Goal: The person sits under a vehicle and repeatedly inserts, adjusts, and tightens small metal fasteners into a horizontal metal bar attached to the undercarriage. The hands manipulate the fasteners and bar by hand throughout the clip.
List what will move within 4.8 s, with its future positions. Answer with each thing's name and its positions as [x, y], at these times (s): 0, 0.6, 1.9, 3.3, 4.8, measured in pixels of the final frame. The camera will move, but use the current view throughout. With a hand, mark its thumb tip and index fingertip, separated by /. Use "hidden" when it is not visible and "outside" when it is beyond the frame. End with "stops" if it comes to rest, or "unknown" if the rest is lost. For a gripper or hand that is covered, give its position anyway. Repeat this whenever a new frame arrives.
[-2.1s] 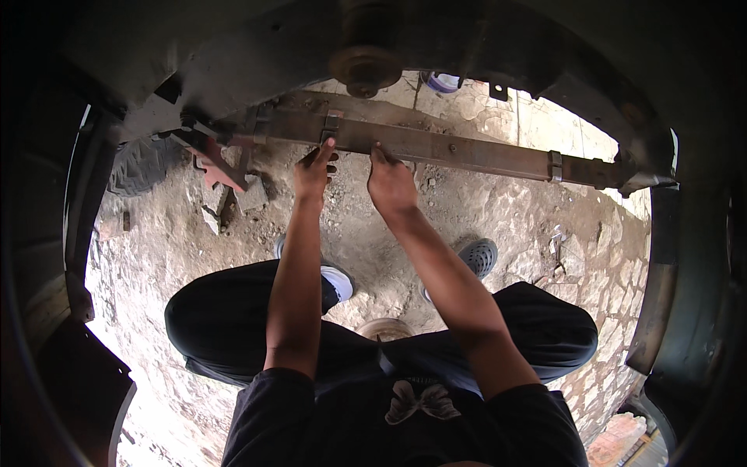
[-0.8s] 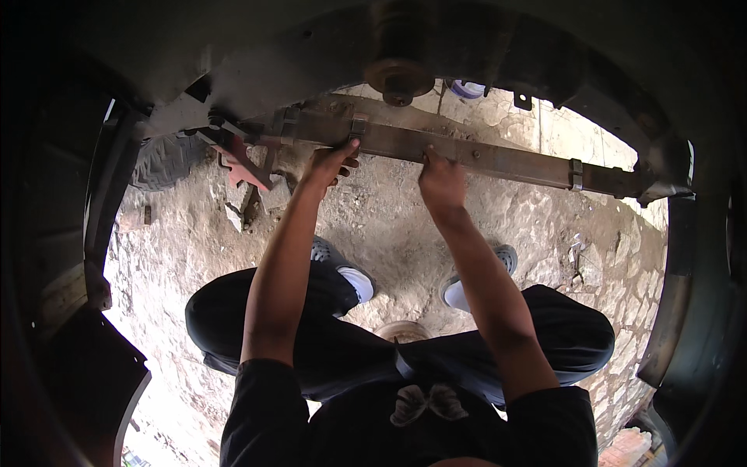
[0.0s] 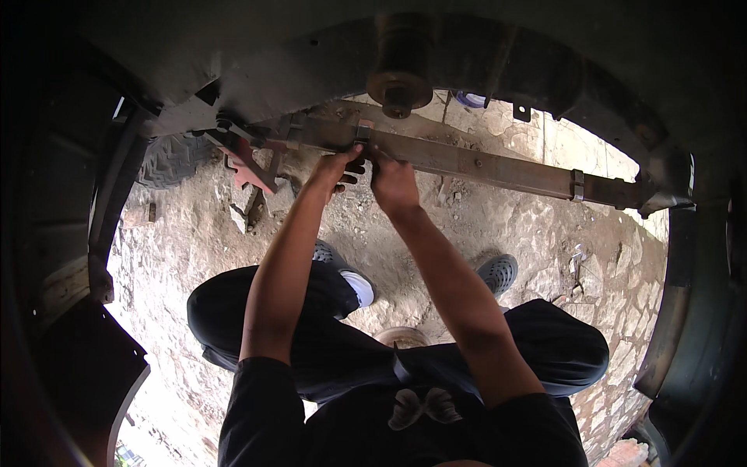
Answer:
small brown sandpaper piece: [372, 155] [371, 157] [373, 146] [410, 234] [376, 157]
right hand: [381, 161]/[375, 149] [382, 162]/[376, 156] [382, 149]/[376, 145] [403, 233]/[399, 227] [376, 154]/[375, 151]

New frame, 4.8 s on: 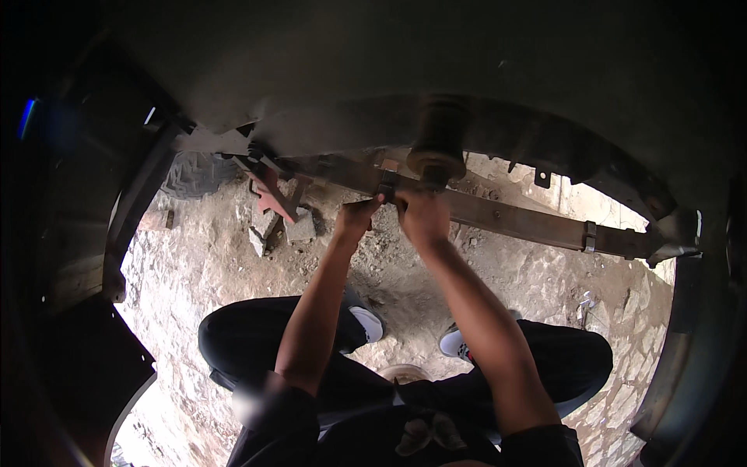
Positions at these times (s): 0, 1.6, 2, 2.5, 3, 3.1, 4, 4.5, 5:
small brown sandpaper piece: [400, 201] [398, 200] [395, 191] [396, 195] [395, 192] [400, 187] [483, 219] [446, 184] [470, 186]
right hand: [400, 198]/[399, 195] [402, 198]/[401, 197] [404, 188]/[405, 187] [402, 191]/[404, 192] [401, 190]/[401, 189] [407, 180]/[406, 181] [481, 211]/[482, 208] [438, 194]/[435, 192] [459, 200]/[450, 198]

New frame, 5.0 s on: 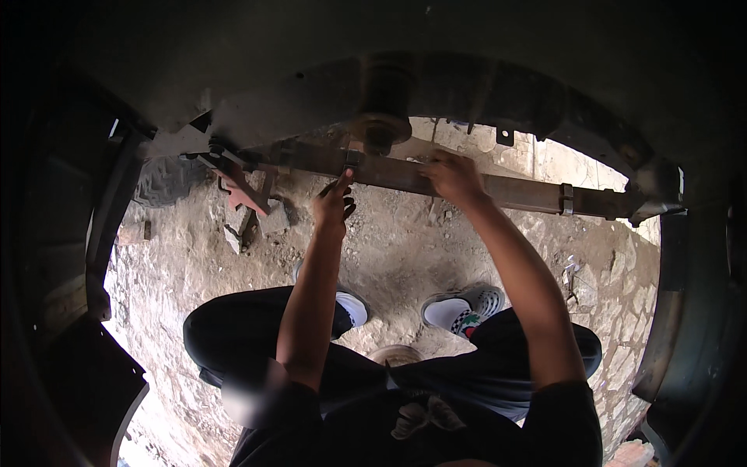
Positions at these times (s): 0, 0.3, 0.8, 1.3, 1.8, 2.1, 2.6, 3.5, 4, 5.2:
small brown sandpaper piece: [437, 158] [432, 156] [401, 147] [390, 149] [431, 155] [379, 150] [376, 151] [420, 154] [379, 149] [407, 150]
right hand: [426, 173]/[417, 172] [426, 170]/[417, 167] [400, 163]/[393, 161] [396, 162]/[389, 159] [430, 170]/[420, 168] [384, 163]/[376, 162] [388, 164]/[377, 161] [422, 168]/[414, 166] [384, 159]/[376, 158] [405, 165]/[400, 162]

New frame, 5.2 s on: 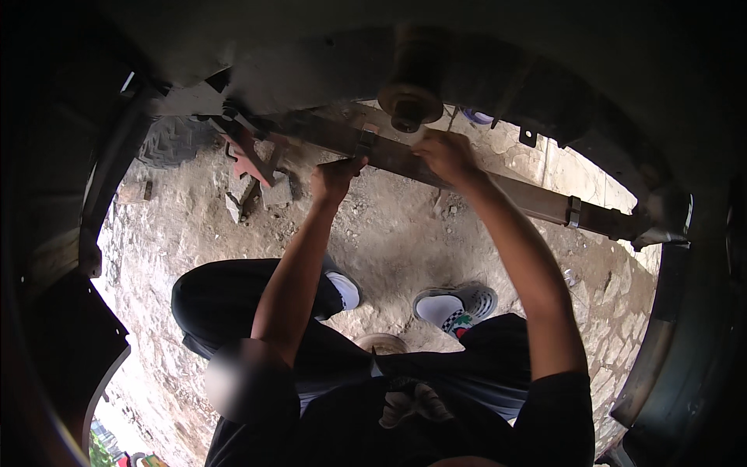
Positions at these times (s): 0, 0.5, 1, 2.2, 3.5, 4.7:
small brown sandpaper piece: [423, 139] [460, 154] [425, 138] [439, 227] [439, 260] [424, 247]
small thin dark strip: hidden hidden hidden [348, 166] [370, 203] hidden
left hand: [362, 160]/[355, 164] [360, 163]/[351, 164] [361, 158]/[354, 162] [362, 164]/[356, 168] [379, 194]/[377, 185] [407, 182]/[419, 164]
right hand: [419, 154]/[414, 150] [457, 167]/[453, 163] [422, 152]/[416, 150] [434, 226]/[433, 219] [439, 252]/[434, 247] [424, 247]/[418, 243]

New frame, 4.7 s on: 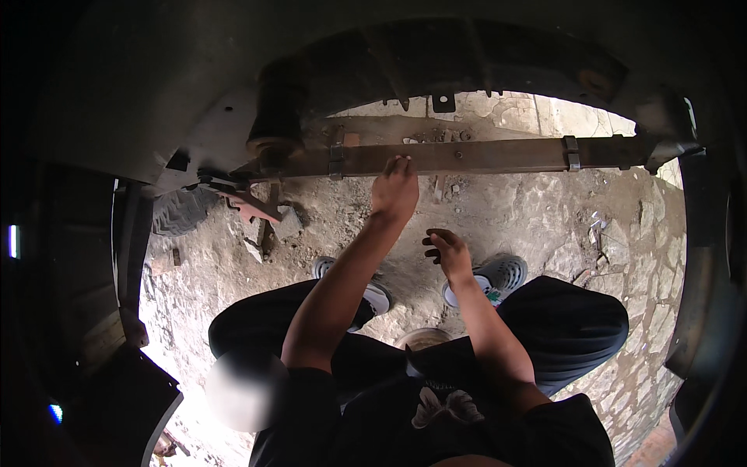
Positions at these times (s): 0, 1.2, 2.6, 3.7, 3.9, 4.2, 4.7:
small brown sandpaper piece: [437, 236] [449, 227] [452, 229] [451, 160] [452, 148] [453, 137] [447, 155]
small thin dark strip: hidden hidden hidden [323, 185] [335, 175] [337, 180] [327, 181]
left hand: [399, 179]/[405, 157] [391, 187]/[401, 164] [404, 189]/[413, 172] [347, 163]/[342, 175] [354, 157]/[352, 169] [344, 158]/[354, 167] [340, 159]/[349, 169]
right hand: [436, 235]/[430, 233] [451, 227]/[444, 223] [452, 227]/[444, 224] [449, 163]/[448, 152] [443, 161]/[440, 153] [447, 156]/[441, 144] [444, 164]/[439, 153]

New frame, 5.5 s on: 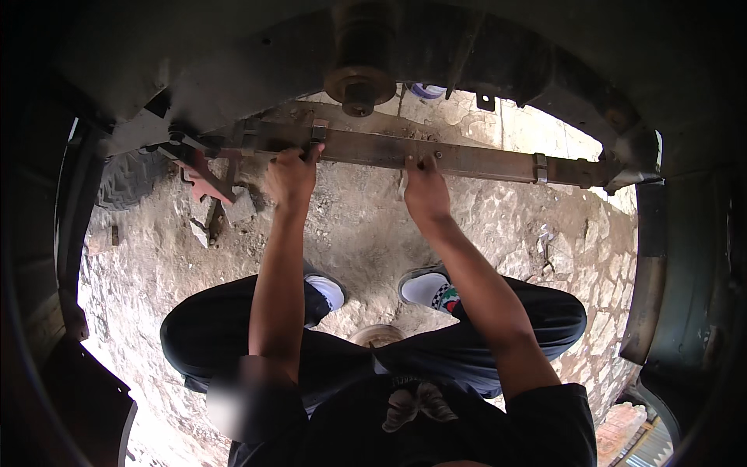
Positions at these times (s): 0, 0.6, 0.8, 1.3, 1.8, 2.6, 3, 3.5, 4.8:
small brown sandpaper piece: [419, 161] [425, 148] [424, 143] [415, 154] [419, 164] [379, 145] [440, 154] [416, 163] [379, 136]
left hand: [322, 147]/[302, 159] [325, 141]/[331, 125] [325, 141]/[331, 125] [323, 139]/[330, 125] [323, 140]/[330, 124] [316, 167]/[318, 129] [316, 168]/[317, 127] [315, 168]/[315, 128] [319, 166]/[320, 124]
right hand: [417, 169]/[412, 158] [419, 158]/[413, 145] [416, 157]/[412, 145] [410, 161]/[405, 150] [407, 169]/[403, 161] [373, 156]/[372, 145] [424, 163]/[422, 153] [407, 169]/[404, 154] [370, 149]/[361, 131]

